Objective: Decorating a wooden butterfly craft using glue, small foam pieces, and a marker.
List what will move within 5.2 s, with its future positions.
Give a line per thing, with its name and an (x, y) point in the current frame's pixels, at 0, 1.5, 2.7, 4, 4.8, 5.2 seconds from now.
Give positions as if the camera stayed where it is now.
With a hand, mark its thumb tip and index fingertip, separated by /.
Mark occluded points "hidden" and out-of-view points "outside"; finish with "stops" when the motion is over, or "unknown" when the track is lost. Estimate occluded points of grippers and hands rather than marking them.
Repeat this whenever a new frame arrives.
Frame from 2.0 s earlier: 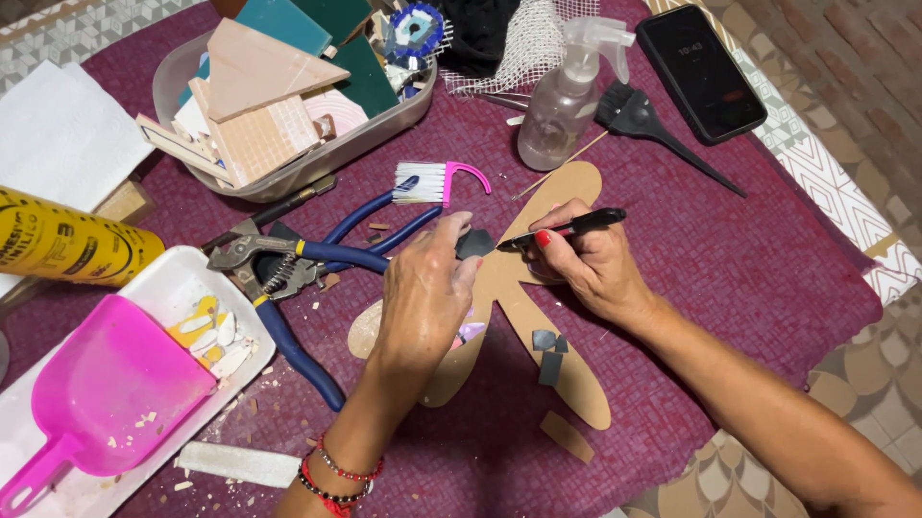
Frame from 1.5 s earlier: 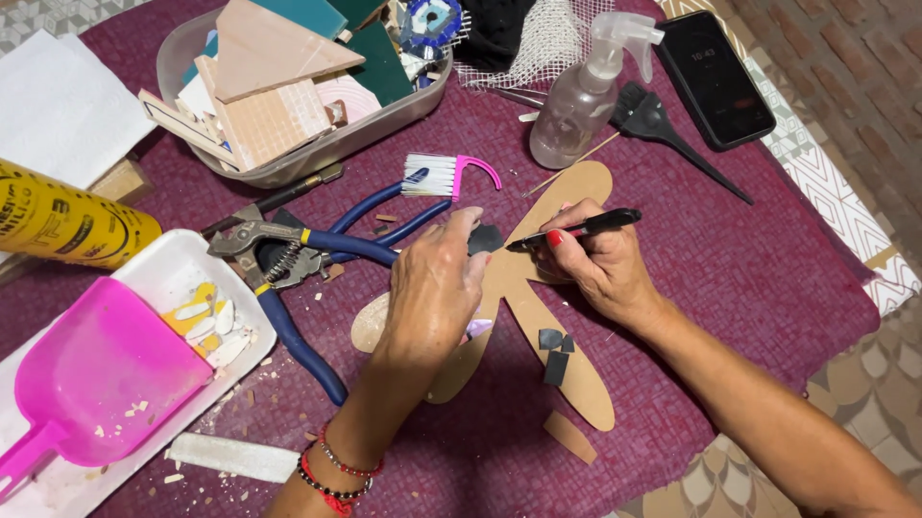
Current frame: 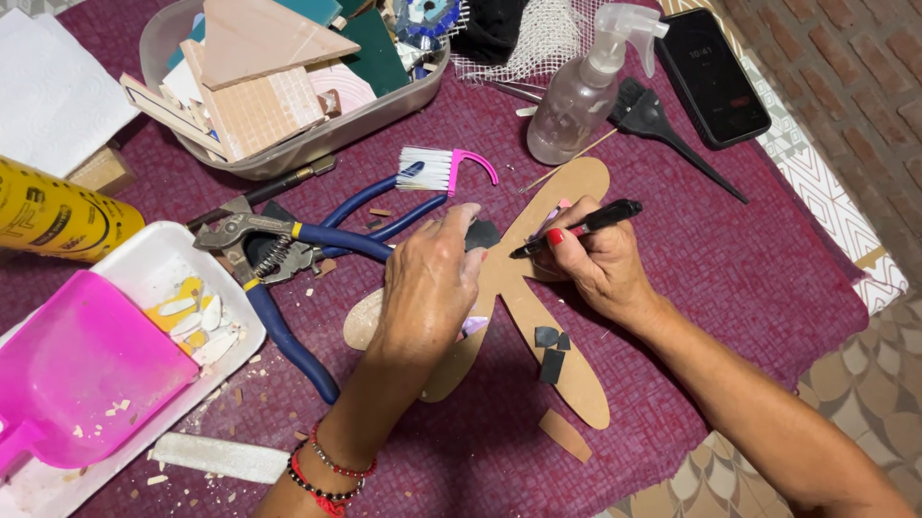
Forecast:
black marker with red label: (579, 229) (580, 273) outside outside outside outside
left hand: (477, 258)/(475, 213) (498, 409)/(484, 412) outside outside outside outside
right hand: (553, 227)/(549, 237) (550, 276)/(549, 241) outside outside outside outside

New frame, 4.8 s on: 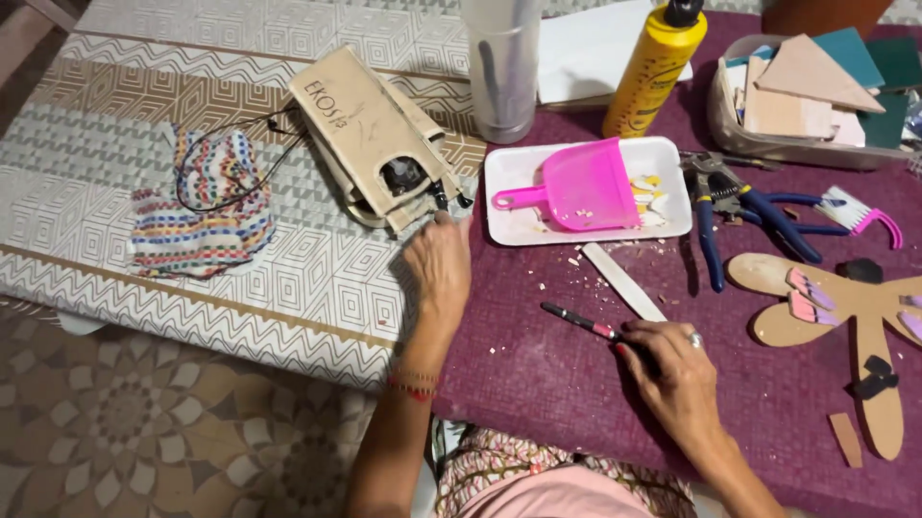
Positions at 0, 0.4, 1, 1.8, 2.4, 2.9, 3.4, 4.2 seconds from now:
beige cloth tool bag: (372, 137) (372, 137) (369, 128) (364, 140) (364, 148) (347, 171) (350, 171) (341, 179)
bright blue-handled pliers: hidden hidden hidden hidden (442, 241) (473, 289) (479, 298) (489, 314)
clear syringe with green tip: hidden hidden hidden hidden (430, 271) (466, 317) (473, 322) (486, 332)
left hand: (470, 219)/(446, 225) (454, 209)/(439, 222) (402, 166)/(424, 145) (401, 139)/(404, 140) (303, 60)/(313, 73) (287, 92)/(298, 98) (302, 138)/(316, 140) (319, 152)/(317, 153)
right hand: (624, 347)/(629, 336) (625, 348)/(628, 338) (567, 325)/(558, 305) (395, 194)/(407, 195) (462, 309)/(441, 236) (504, 340)/(473, 291) (412, 247)/(372, 220) (310, 245)/(303, 217)

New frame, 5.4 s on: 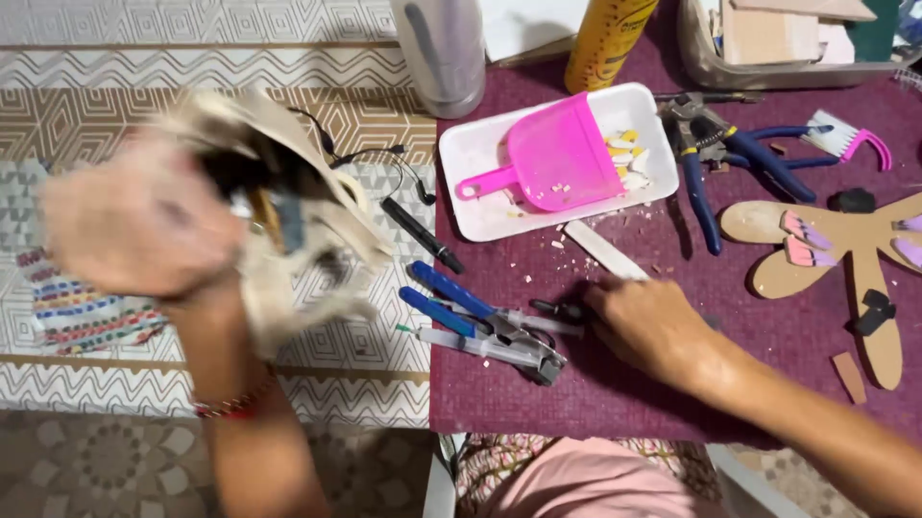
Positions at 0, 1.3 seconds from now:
black marker with red label: (579, 314) (292, 231)
left hand: (184, 157)/(154, 164) (184, 118)/(203, 136)
right hand: (596, 316)/(594, 306) (348, 270)/(361, 250)

